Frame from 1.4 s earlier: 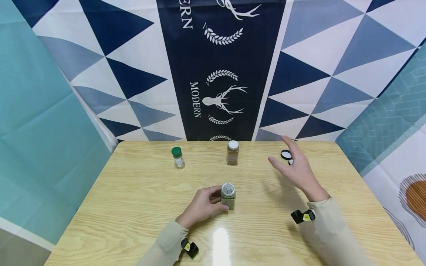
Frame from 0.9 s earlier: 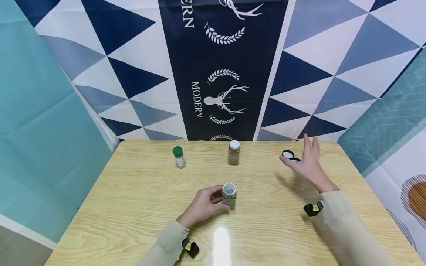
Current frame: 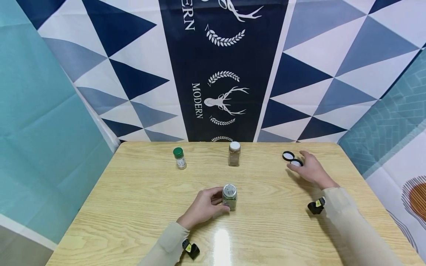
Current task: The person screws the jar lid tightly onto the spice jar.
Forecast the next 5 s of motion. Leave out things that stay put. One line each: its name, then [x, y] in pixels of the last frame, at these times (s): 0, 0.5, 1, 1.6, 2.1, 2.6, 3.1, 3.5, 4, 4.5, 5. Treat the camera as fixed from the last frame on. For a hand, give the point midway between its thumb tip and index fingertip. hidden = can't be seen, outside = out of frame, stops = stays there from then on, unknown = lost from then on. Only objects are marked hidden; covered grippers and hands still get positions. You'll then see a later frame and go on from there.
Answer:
black jar lid with white liner: [297, 163] [297, 163] [296, 163] [298, 164] [298, 169] [287, 170] [275, 170] [268, 170] [257, 172] [254, 174] [253, 175]
right hand: [301, 157] [301, 159] [302, 163] [303, 165] [303, 168] [292, 169] [281, 169] [275, 168] [264, 171] [261, 172] [260, 175]

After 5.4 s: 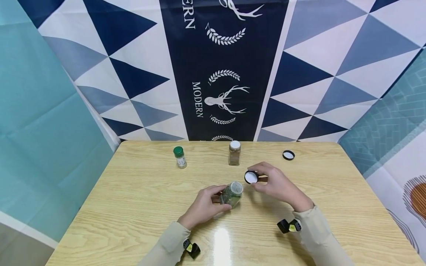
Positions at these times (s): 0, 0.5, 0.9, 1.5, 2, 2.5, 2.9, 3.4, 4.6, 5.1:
black jar lid with white liner: [251, 177] [249, 181] [248, 183] [246, 183] [240, 183] [237, 185] stops
right hand: [257, 178] [255, 181] [254, 183] [251, 183] [245, 184] [243, 188] stops

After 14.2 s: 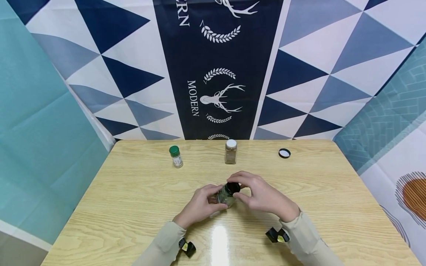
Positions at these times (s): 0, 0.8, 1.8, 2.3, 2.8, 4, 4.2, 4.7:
right hand: [237, 187] [235, 187] [237, 189] [237, 188] [236, 188] [242, 175] [239, 182] [239, 188]

